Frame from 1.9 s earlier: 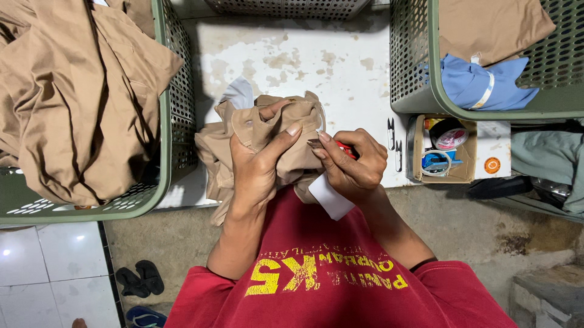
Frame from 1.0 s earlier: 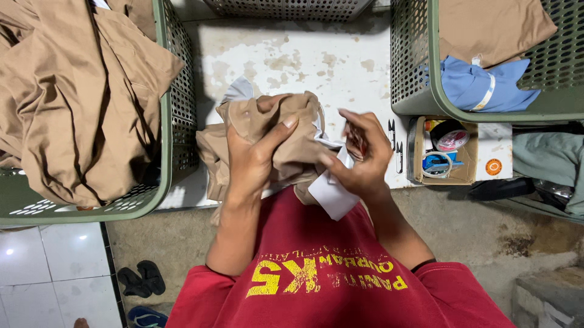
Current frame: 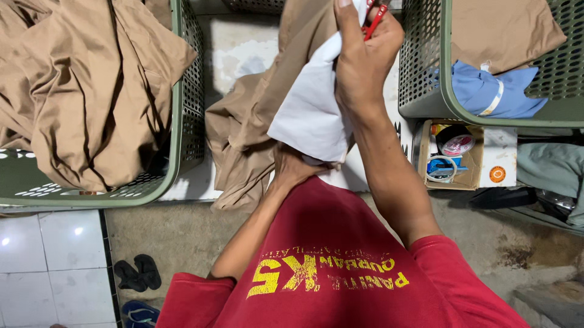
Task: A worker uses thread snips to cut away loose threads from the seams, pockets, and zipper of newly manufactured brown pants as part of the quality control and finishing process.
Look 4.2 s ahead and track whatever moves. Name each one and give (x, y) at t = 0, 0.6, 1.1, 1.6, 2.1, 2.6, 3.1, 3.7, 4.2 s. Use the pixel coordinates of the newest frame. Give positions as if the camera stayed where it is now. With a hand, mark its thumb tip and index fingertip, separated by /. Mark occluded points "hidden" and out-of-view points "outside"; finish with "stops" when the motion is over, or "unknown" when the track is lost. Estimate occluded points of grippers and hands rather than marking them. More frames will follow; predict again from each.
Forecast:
brown pants with white pocket linings: (283, 105) (293, 87) (296, 89) (298, 110) (287, 108) (290, 120) (295, 109) stops
red thread snips: (375, 18) hidden hidden hidden (349, 45) (353, 64) (420, 39) (394, 2) hidden
left hand: (332, 170)/(308, 142) (285, 147)/(280, 136) (261, 152)/(264, 152) (251, 184)/(231, 168) (330, 146)/(284, 92) (262, 116)/(264, 101) (241, 121)/(240, 134) (205, 106)/(220, 115) (248, 120)/(254, 115)
right hand: outside/(365, 32) outside/(382, 3) (421, 23)/(433, 44) outside/(378, 12) (306, 35)/(312, 44) (317, 78)/(330, 44) (392, 34)/(390, 35) outside/(372, 2) outside

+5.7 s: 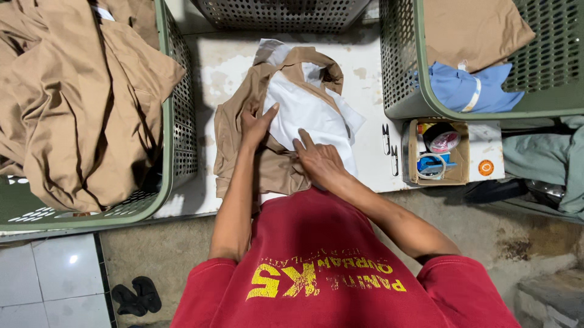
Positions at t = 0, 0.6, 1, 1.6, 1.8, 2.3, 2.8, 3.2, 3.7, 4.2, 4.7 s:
red thread snips: hidden (351, 104) (372, 78) (310, 102) (324, 99) (332, 91) (333, 105) (356, 104) (340, 122) (350, 132) (348, 136)
left hand: (280, 101)/(255, 97) (255, 73)/(254, 82) (263, 123)/(262, 99) (266, 96)/(262, 104) (262, 113)/(256, 119) (279, 128)/(265, 136) (266, 104)/(270, 97) (267, 100)/(261, 112) (248, 93)/(252, 102) (285, 136)/(278, 130) (270, 89)/(279, 99)
right hand: (304, 161)/(295, 142) (336, 106)/(329, 96) (354, 78)/(345, 66) (302, 103)/(297, 100) (306, 96)/(303, 99) (305, 87)/(312, 100) (313, 123)/(320, 121) (336, 112)/(350, 78) (334, 130)/(341, 91) (338, 149)/(330, 130) (327, 143)/(335, 102)

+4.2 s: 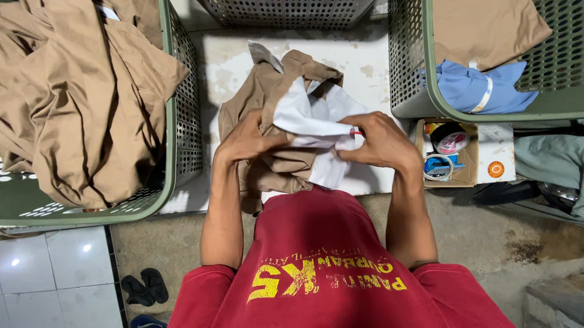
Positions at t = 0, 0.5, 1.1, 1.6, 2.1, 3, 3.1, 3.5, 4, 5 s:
brown pants with white pocket linings: (290, 126) (295, 124) (295, 124) (296, 119) (287, 118) (282, 114) (281, 115) (280, 127) (290, 126) (292, 128)
red thread snips: (354, 133) (352, 137) (390, 117) (390, 107) (267, 204) (264, 201) (283, 184) (344, 93) (381, 91) (399, 83)
left hand: (288, 137)/(281, 131) (273, 89)/(282, 99) (260, 78)/(253, 88) (255, 70)/(251, 80) (241, 82)/(245, 80) (259, 112)/(272, 102) (259, 114)/(274, 104) (255, 128)/(280, 116) (244, 124)/(251, 104) (243, 115)/(231, 104)
right hand: (341, 151)/(334, 132) (331, 144)/(340, 103) (369, 119)/(370, 115) (369, 105)/(369, 106) (260, 199)/(256, 197) (256, 211)/(245, 204) (269, 193)/(261, 181) (321, 108)/(316, 74) (344, 104)/(353, 88) (370, 80)/(373, 82)

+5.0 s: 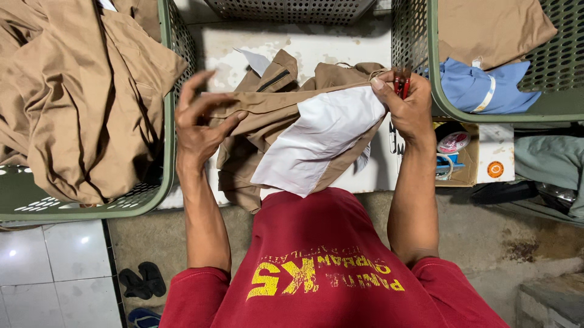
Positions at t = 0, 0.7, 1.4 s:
red thread snips: (401, 82) (388, 81) (336, 132)
left hand: (242, 111)/(230, 101) (259, 130)/(250, 103) (289, 155)/(281, 98)
right hand: (373, 78)/(376, 80) (367, 82)/(367, 74) (302, 139)/(298, 124)

